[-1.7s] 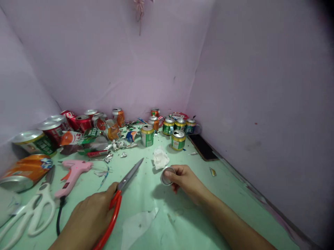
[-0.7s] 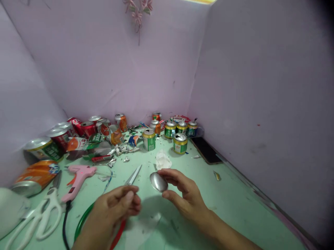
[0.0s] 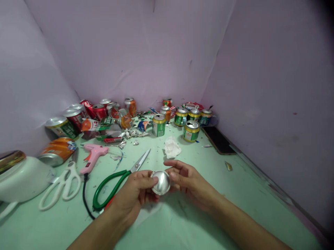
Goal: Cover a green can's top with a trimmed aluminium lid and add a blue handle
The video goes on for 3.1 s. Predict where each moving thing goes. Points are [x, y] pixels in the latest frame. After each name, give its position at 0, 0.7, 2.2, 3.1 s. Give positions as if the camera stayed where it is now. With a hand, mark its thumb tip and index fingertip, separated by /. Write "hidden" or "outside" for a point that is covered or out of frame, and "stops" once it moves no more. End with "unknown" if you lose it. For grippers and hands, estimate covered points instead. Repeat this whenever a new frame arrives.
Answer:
round aluminium lid: [161, 183] [168, 180] [188, 158] [185, 162]
scissors with red and green handles: [130, 172] [130, 172] [160, 175] [159, 176]
left hand: [162, 178]/[160, 181] [152, 173]/[151, 166] [154, 190]/[159, 174] [139, 192]/[153, 170]
right hand: [170, 173]/[166, 164] [165, 182]/[165, 168] [187, 158]/[186, 156] [183, 162]/[183, 160]

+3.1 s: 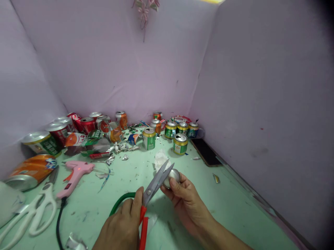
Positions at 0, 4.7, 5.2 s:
round aluminium lid: [172, 178] [180, 135] [179, 136]
scissors with red and green handles: [148, 195] [141, 160] [141, 160]
right hand: [171, 179]/[171, 177] [195, 137]/[186, 134] [176, 148]/[178, 130]

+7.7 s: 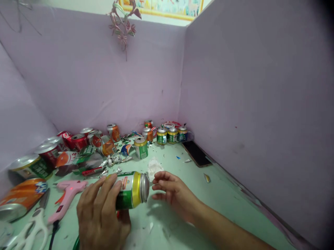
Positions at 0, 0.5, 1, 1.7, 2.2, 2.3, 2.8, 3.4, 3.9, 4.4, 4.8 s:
round aluminium lid: [146, 187] [149, 187] [152, 192] [153, 195] [158, 194] [150, 189] [164, 197] [198, 157] [199, 159] [192, 177] [192, 177]
green can with yellow rim: [128, 190] [137, 192] [141, 193] [141, 195] [141, 193] [130, 191] [133, 186] [167, 155] [175, 164] stops
left hand: [119, 198]/[121, 180] [132, 202]/[130, 180] [131, 203]/[135, 182] [129, 203]/[138, 182] [128, 203]/[146, 189] [124, 200]/[135, 185] [134, 195]/[130, 174] [174, 163]/[167, 151] [177, 173]/[166, 150] [151, 180]/[139, 162] [146, 190]/[141, 179]
right hand: [158, 182]/[157, 177] [153, 206]/[153, 181] [149, 214]/[154, 183] [148, 214]/[156, 188] [163, 169]/[153, 182] [163, 170]/[154, 180] [162, 173]/[156, 179] [207, 142]/[205, 143] [195, 146]/[196, 143] [187, 165]/[183, 157] [168, 173]/[174, 150]

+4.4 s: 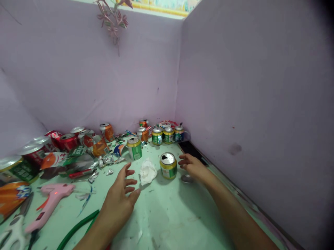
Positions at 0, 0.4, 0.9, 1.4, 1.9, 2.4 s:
green can with yellow rim: [169, 166] [167, 165] [139, 220] [138, 229] [146, 201] [156, 178]
left hand: [140, 185]/[129, 164] [134, 197]/[130, 183] [122, 181]/[130, 177] [128, 187]/[139, 181] [95, 180]/[102, 165] [52, 214]/[55, 205]
right hand: [180, 168]/[178, 159] [160, 176]/[168, 151] outside/[131, 206] outside/[129, 215] [138, 229]/[137, 187] [145, 195]/[154, 167]

